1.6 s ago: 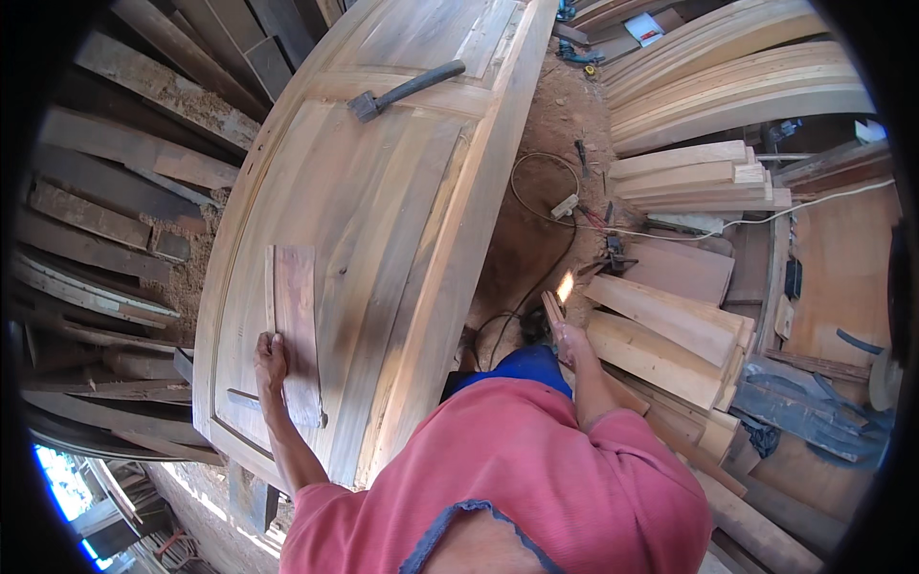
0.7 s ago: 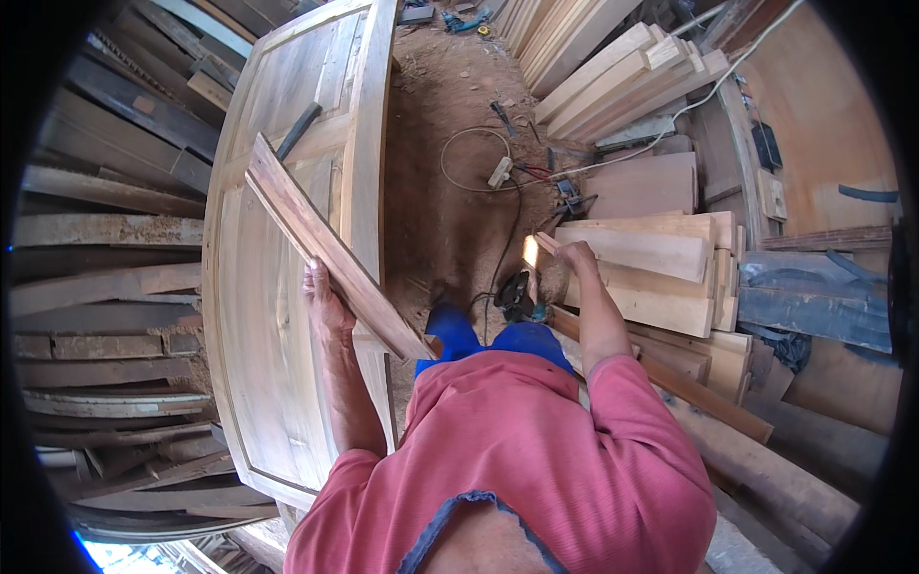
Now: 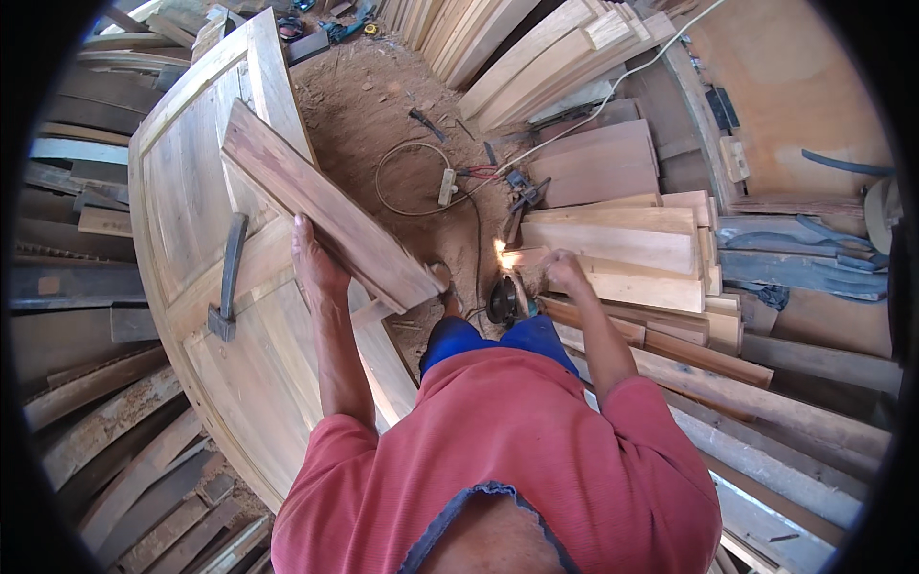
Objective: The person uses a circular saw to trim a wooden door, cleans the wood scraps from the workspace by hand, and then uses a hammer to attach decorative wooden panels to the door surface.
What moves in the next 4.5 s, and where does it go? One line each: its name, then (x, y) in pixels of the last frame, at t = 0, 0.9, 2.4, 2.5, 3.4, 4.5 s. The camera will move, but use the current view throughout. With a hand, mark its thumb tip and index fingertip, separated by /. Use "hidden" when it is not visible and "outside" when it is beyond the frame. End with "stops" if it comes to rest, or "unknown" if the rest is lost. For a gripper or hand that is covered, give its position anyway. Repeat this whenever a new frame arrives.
reddish wooden plank: (327, 211) (669, 99) (726, 262) stops
small bunch of thin wood strips: (543, 258) (642, 239) (756, 307) (756, 307) hidden hidden
dark hammer: (230, 280) (230, 280) (230, 280) (230, 280) (231, 287) (370, 55)
left hand: (300, 220)/(315, 202) (396, 199)/(385, 167) (352, 216)/(335, 206) (360, 217)/(343, 209) (250, 272)/(241, 258) (317, 206)/(289, 210)
right hand: (539, 265)/(540, 264) (665, 223)/(642, 229) (683, 287)/(686, 291) (664, 245)/(660, 246) (450, 118)/(451, 122) (345, 52)/(347, 58)

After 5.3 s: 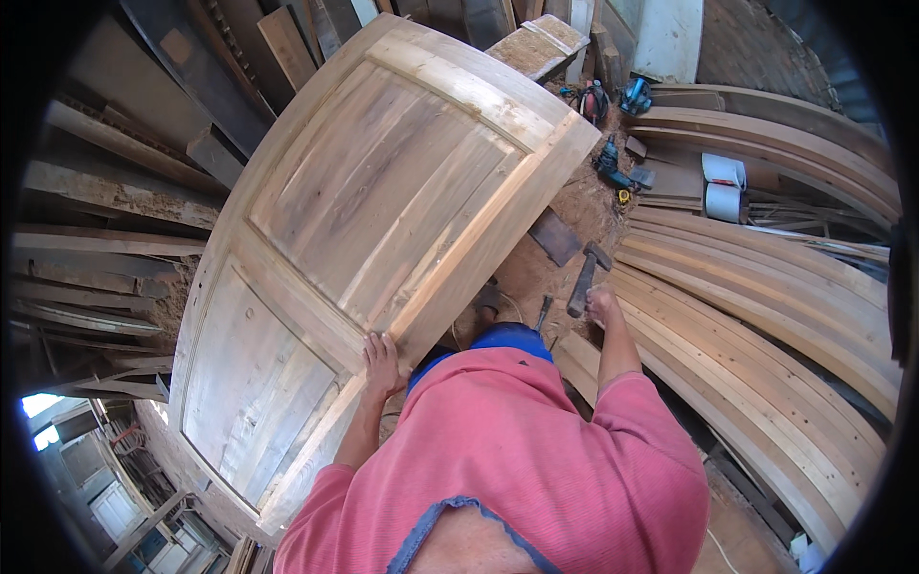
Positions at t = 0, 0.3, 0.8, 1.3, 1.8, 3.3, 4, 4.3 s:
wooden panel door: (302, 309) (302, 309) (282, 323) (284, 320) (268, 367) (265, 372) (240, 380) (225, 383)
left hand: (410, 371)/(384, 334) (415, 360)/(390, 331) (342, 439)/(358, 439) (319, 475)/(321, 458) (310, 478)/(303, 466) (249, 524)/(237, 508) (193, 530)/(184, 514) (174, 527)/(162, 498)
right hand: (591, 287)/(589, 290) (538, 280)/(539, 286) (512, 227)/(511, 232) (523, 250)/(521, 251) (514, 256)/(506, 250) (533, 262)/(518, 218) (532, 277)/(520, 215) (557, 81)/(567, 77)

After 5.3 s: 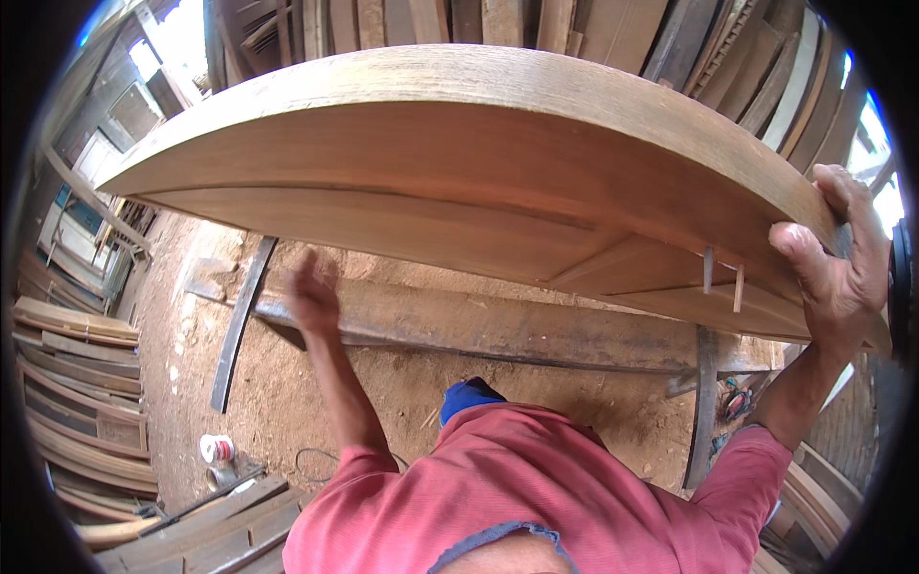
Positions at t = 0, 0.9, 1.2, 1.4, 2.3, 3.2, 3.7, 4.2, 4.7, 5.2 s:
wooden panel door: (517, 222) (567, 285) (560, 301) (560, 292) (505, 261) (551, 235) (535, 232) (525, 278) (514, 312) (523, 329)
left hand: (295, 277)/(308, 257) (431, 249)/(446, 258) (432, 244)/(447, 254) (423, 250)/(439, 260) (394, 280)/(414, 286) (393, 346)/(410, 332) (377, 359)/(397, 346) (377, 425)/(396, 415) (372, 452)/(390, 442) (363, 456)/(377, 455)
right hand: (782, 233)/(826, 177) (758, 208)/(824, 124) (789, 274)/(862, 173) (794, 297)/(868, 192) (827, 150)/(848, 124) unknown

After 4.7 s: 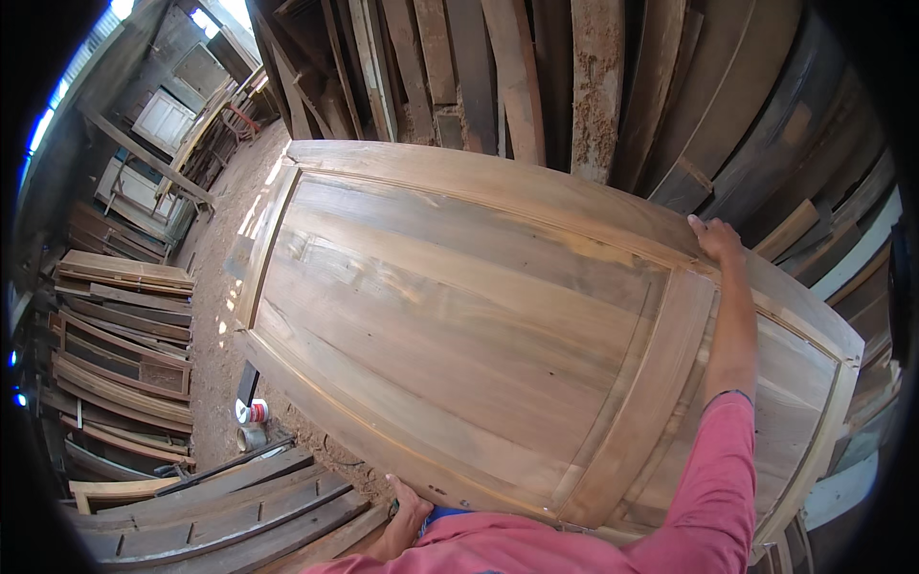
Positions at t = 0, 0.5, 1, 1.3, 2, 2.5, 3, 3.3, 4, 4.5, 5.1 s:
wooden panel door: (574, 359) (581, 379) (568, 384) (568, 380) (578, 388) (582, 378) (585, 385) (590, 381) (601, 386) stops
left hand: (386, 475)/(410, 464) (375, 481)/(393, 475) (399, 472)/(419, 468) (379, 445)/(397, 437) (382, 467)/(405, 465) (409, 471)/(385, 456) (385, 471)/(372, 444) (375, 464)/(356, 443) (601, 428)/(598, 393) (584, 434)/(587, 399) (581, 424)/(584, 385)
right hand: (690, 216)/(708, 231) (674, 235)/(689, 250) (738, 405)/(749, 396) (689, 540)/(683, 539) (688, 540)/(679, 538) (649, 547)/(661, 540) (658, 544)/(653, 543) (666, 537)/(655, 540) (640, 556)/(640, 558) (652, 568)/(650, 571) (692, 558)/(688, 559)

